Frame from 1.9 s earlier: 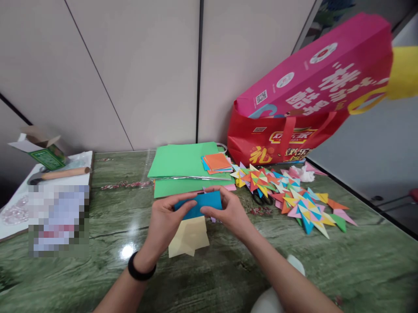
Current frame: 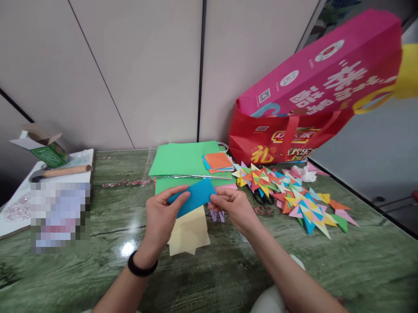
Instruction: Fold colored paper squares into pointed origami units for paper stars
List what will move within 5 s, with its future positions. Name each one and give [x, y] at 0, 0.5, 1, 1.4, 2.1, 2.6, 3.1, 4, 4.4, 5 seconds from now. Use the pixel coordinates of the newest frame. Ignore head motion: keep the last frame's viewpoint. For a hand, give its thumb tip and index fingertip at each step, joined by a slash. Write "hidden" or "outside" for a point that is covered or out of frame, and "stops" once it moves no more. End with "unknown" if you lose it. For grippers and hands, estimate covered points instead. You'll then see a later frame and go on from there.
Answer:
blue paper square: [195, 197] [197, 203] [202, 204] [203, 199] [204, 196] [206, 196] [205, 197] [203, 198] [198, 202] [200, 205]
left hand: [190, 193]/[187, 188] [195, 198]/[195, 194] [202, 205]/[197, 189] [209, 210]/[201, 204] [203, 206]/[202, 201] [204, 203]/[205, 199] [205, 207]/[205, 197] [199, 204]/[195, 200] [198, 203]/[191, 190] [196, 198]/[192, 186]
right hand: [210, 197]/[210, 195] [211, 197]/[217, 194] [210, 198]/[206, 199] [212, 197]/[209, 195] [208, 205]/[207, 189] [212, 203]/[208, 188] [211, 204]/[206, 192] [225, 183]/[223, 180] [201, 212]/[206, 206] [205, 201]/[204, 200]

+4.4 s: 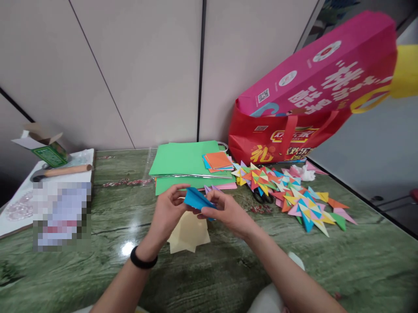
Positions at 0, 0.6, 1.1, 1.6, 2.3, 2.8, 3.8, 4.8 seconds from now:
blue paper square: [199, 200] [201, 203] [205, 212] [197, 189] [207, 190] [211, 189] [210, 194] [208, 197]
left hand: [199, 201]/[192, 188] [196, 196]/[193, 184] [203, 202]/[203, 200] [197, 191]/[196, 197] [204, 199]/[206, 198] [204, 200]/[204, 191] [202, 200]/[202, 195] [204, 204]/[204, 199]
right hand: [202, 210]/[207, 204] [205, 199]/[204, 198] [213, 195]/[206, 192] [194, 224]/[196, 214] [208, 197]/[209, 200] [209, 196]/[211, 200] [207, 198]/[225, 174] [205, 204]/[212, 184]

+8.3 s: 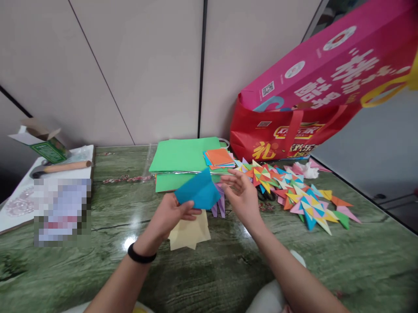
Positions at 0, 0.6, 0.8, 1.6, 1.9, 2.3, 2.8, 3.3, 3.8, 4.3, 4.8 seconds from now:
blue paper square: [199, 190] [202, 204] [198, 207] [202, 214] [198, 214] [196, 214] [197, 215] [197, 218] [202, 215] stops
left hand: [202, 201]/[199, 200] [198, 197]/[197, 202] [195, 192]/[194, 198] [201, 197]/[202, 204] [197, 193]/[197, 200] [195, 193]/[196, 202] [196, 194]/[199, 199] [199, 196]/[199, 202] [202, 200]/[200, 207] stops
right hand: [223, 184]/[227, 171] [213, 193]/[210, 185] [209, 196]/[208, 181] [209, 195]/[204, 188] [209, 202]/[198, 193] [200, 208]/[196, 194] [203, 203]/[196, 195] [204, 200]/[208, 199] [208, 198]/[209, 197] [208, 202]/[205, 196] [208, 204]/[207, 196]

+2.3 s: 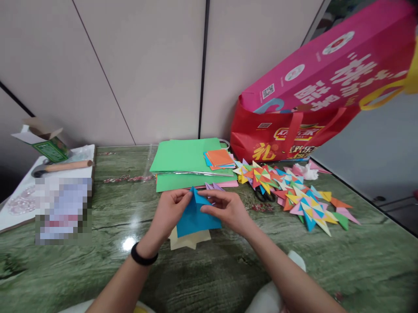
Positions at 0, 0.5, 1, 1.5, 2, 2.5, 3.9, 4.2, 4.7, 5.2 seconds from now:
blue paper square: [197, 214] [197, 215] [197, 218] [202, 214] [201, 214] [202, 216] [201, 217] [205, 221] [206, 224] [207, 229]
left hand: [195, 193]/[196, 202] [197, 193]/[199, 199] [199, 196]/[199, 202] [202, 200]/[200, 207] [203, 200]/[201, 206] [204, 201]/[202, 204] [208, 206]/[203, 203] [209, 211]/[203, 205] [210, 216]/[204, 211] [213, 221]/[208, 216]
right hand: [200, 208]/[197, 194] [203, 202]/[196, 195] [204, 199]/[208, 199] [208, 197]/[209, 197] [208, 202]/[205, 196] [208, 204]/[207, 196] [206, 205]/[208, 199] [205, 202]/[205, 200] [206, 200]/[209, 205] [206, 199]/[214, 208]

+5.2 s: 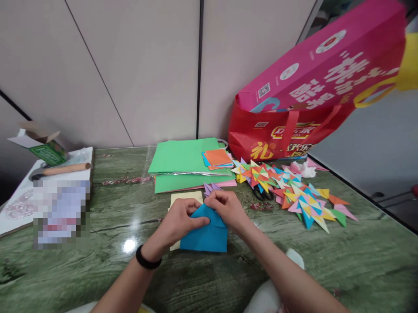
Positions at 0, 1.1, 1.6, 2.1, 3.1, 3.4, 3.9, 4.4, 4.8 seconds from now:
blue paper square: [206, 230] [203, 222] [200, 218] [197, 212] [202, 222] [201, 223] [197, 209] [200, 194] [201, 183]
left hand: [211, 221]/[206, 217] [209, 212]/[202, 209] [206, 205]/[200, 200] [201, 201]/[196, 194] [206, 205]/[202, 206] [200, 199]/[196, 206] [191, 190]/[187, 196] [199, 197]/[199, 193] [200, 201]/[200, 194]
right hand: [204, 199]/[212, 208] [201, 198]/[205, 205] [203, 197]/[204, 199] [206, 196]/[204, 195] [204, 201]/[204, 205] [206, 201]/[205, 205] [211, 190]/[210, 189] [212, 194]/[207, 194] [207, 197]/[202, 198]

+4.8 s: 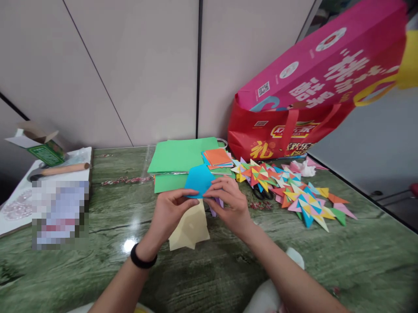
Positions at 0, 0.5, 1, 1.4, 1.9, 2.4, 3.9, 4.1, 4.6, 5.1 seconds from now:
blue paper square: [201, 183] [206, 180] [208, 182] [209, 182] [210, 182] stops
right hand: [207, 197]/[202, 198] [208, 194]/[212, 193] [207, 194]/[212, 196] [208, 193]/[213, 196] [209, 192]/[216, 196] [208, 194]/[220, 174] [210, 194]/[212, 184] stops

